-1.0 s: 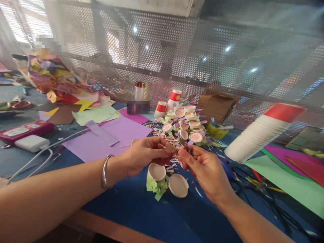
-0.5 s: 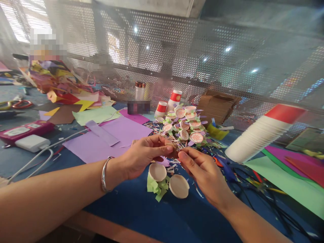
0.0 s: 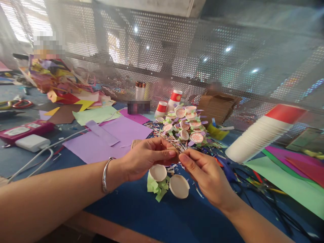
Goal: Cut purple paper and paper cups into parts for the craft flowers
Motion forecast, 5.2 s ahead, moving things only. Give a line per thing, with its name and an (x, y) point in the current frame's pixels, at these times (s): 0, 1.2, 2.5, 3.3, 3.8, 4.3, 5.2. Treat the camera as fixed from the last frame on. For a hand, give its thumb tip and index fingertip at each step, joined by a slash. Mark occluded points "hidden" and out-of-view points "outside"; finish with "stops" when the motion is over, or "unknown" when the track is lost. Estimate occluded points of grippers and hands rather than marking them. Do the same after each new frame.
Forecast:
small brown cardboard piece: (175, 156) (176, 157) (171, 160) (168, 151) (173, 155) (174, 156) (171, 152)
left hand: (179, 153)/(171, 151) (181, 154)/(173, 157) (174, 159)/(169, 157) (172, 150)/(166, 152) (179, 159)/(177, 163) (179, 160)/(170, 167) (177, 152)/(171, 159)
right hand: (180, 155)/(185, 170) (178, 154)/(182, 169) (174, 163)/(181, 178) (178, 152)/(178, 161) (174, 159)/(176, 167) (176, 159)/(183, 175) (181, 151)/(182, 163)

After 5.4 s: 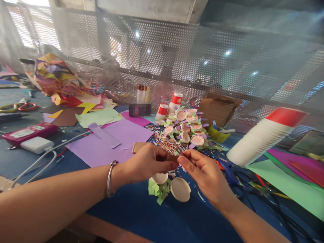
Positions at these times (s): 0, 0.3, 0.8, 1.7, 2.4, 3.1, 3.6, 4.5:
left hand: (180, 166)/(171, 173) (183, 171)/(173, 168) (179, 154)/(173, 152) (182, 156)/(175, 160) (183, 157)/(177, 161) (178, 153)/(171, 157) (182, 160)/(173, 167) (181, 156)/(173, 165)
right hand: (179, 158)/(179, 164) (175, 159)/(177, 163) (182, 154)/(183, 167) (180, 157)/(185, 174) (180, 156)/(187, 175) (181, 153)/(182, 166) (179, 159)/(180, 172) (180, 158)/(189, 176)

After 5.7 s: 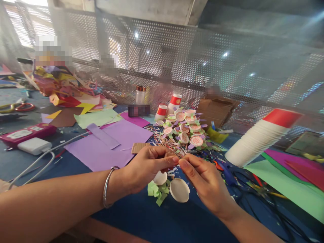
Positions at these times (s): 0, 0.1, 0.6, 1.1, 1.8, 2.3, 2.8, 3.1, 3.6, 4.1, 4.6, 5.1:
small brown cardboard piece: (172, 156) (171, 156) (172, 153) (167, 148) (162, 147) (158, 149) (158, 147) (161, 148) (167, 153) (174, 163) (171, 154) (166, 144)
left hand: (181, 158)/(171, 169) (181, 159)/(172, 169) (180, 156)/(166, 168) (172, 149)/(169, 156) (166, 149)/(165, 150) (159, 155)/(159, 154) (156, 155)/(159, 153) (163, 153)/(165, 151) (169, 159)/(170, 151) (176, 170)/(176, 156) (173, 156)/(173, 155) (168, 146)/(166, 145)
right hand: (179, 160)/(188, 177) (179, 160)/(189, 178) (183, 157)/(189, 173) (181, 159)/(193, 172) (183, 173)/(182, 165) (184, 175)/(183, 164) (184, 169)/(185, 169) (179, 180)/(185, 186) (195, 160)/(198, 166) (178, 165)/(181, 171) (187, 158)/(188, 164) (173, 168)/(172, 169)

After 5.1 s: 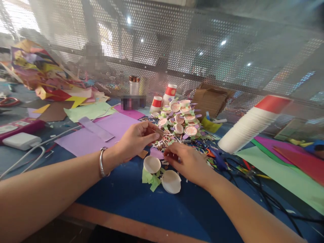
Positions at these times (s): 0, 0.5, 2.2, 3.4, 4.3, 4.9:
small brown cardboard piece: (159, 134) (158, 134) (156, 131) (157, 132) (167, 148) (165, 151)
blue hot glue gun: (219, 159) hidden (237, 139) (222, 130) (186, 137) (191, 137)
left hand: (161, 135)/(160, 134) (161, 136)/(160, 135) (158, 133)/(158, 134) (161, 135)/(160, 131) (174, 152)/(169, 152) (173, 152)/(165, 156)
right hand: (167, 156)/(166, 158) (182, 147)/(183, 151) (229, 134)/(233, 137) (215, 133)/(212, 134) (174, 147)/(177, 158) (179, 146)/(178, 149)

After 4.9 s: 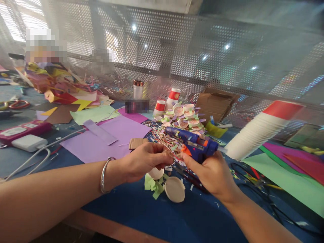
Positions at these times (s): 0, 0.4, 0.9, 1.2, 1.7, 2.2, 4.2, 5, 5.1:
small brown cardboard piece: (169, 157) (163, 140) (156, 134) (156, 134) (156, 134) (157, 134) (160, 141) (158, 136) (157, 135)
blue hot glue gun: (196, 144) (194, 141) (198, 142) (198, 142) (195, 142) (195, 142) (221, 163) (217, 162) (217, 162)
left hand: (177, 158)/(169, 162) (168, 142)/(164, 138) (162, 140)/(159, 132) (161, 140)/(158, 132) (163, 140)/(159, 133) (163, 141)/(158, 133) (165, 147)/(161, 141) (162, 141)/(159, 134) (162, 141)/(159, 134)
right hand: (184, 152)/(182, 155) (184, 149)/(188, 160) (187, 149)/(192, 165) (187, 150)/(194, 166) (186, 150)/(195, 166) (187, 150)/(192, 164) (209, 157)/(231, 164) (167, 162)/(166, 161) (166, 163)/(166, 163)

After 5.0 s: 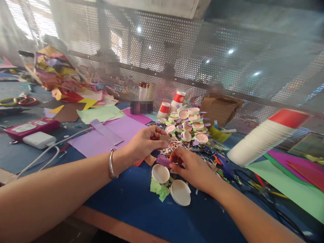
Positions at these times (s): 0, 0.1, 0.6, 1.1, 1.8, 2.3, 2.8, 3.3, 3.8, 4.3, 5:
small brown cardboard piece: (166, 138) (165, 138) (162, 135) (164, 139) (171, 146) (172, 152) (174, 154) (173, 155) (174, 155) (174, 153) (175, 155)
small purple paper petal: (164, 160) (164, 160) (166, 158) (167, 155) (184, 147) (182, 147) (182, 147) (181, 148) (183, 149) stops
left hand: (170, 144)/(166, 137) (170, 144)/(167, 137) (165, 139)/(164, 135) (167, 140)/(165, 137) (175, 147)/(167, 144) (179, 155)/(169, 151) (183, 156)/(169, 154) (180, 159)/(169, 156) (181, 160)/(169, 156) (180, 158)/(170, 152) (181, 160)/(174, 155)
right hand: (172, 164)/(172, 163) (172, 165)/(172, 166) (171, 162)/(174, 163) (169, 160)/(173, 161) (182, 148)/(184, 148) (181, 147)/(180, 148) (180, 147)/(180, 149) (178, 149)/(177, 149) (177, 153)/(177, 150) (178, 152)/(178, 150) (177, 154)/(177, 156)

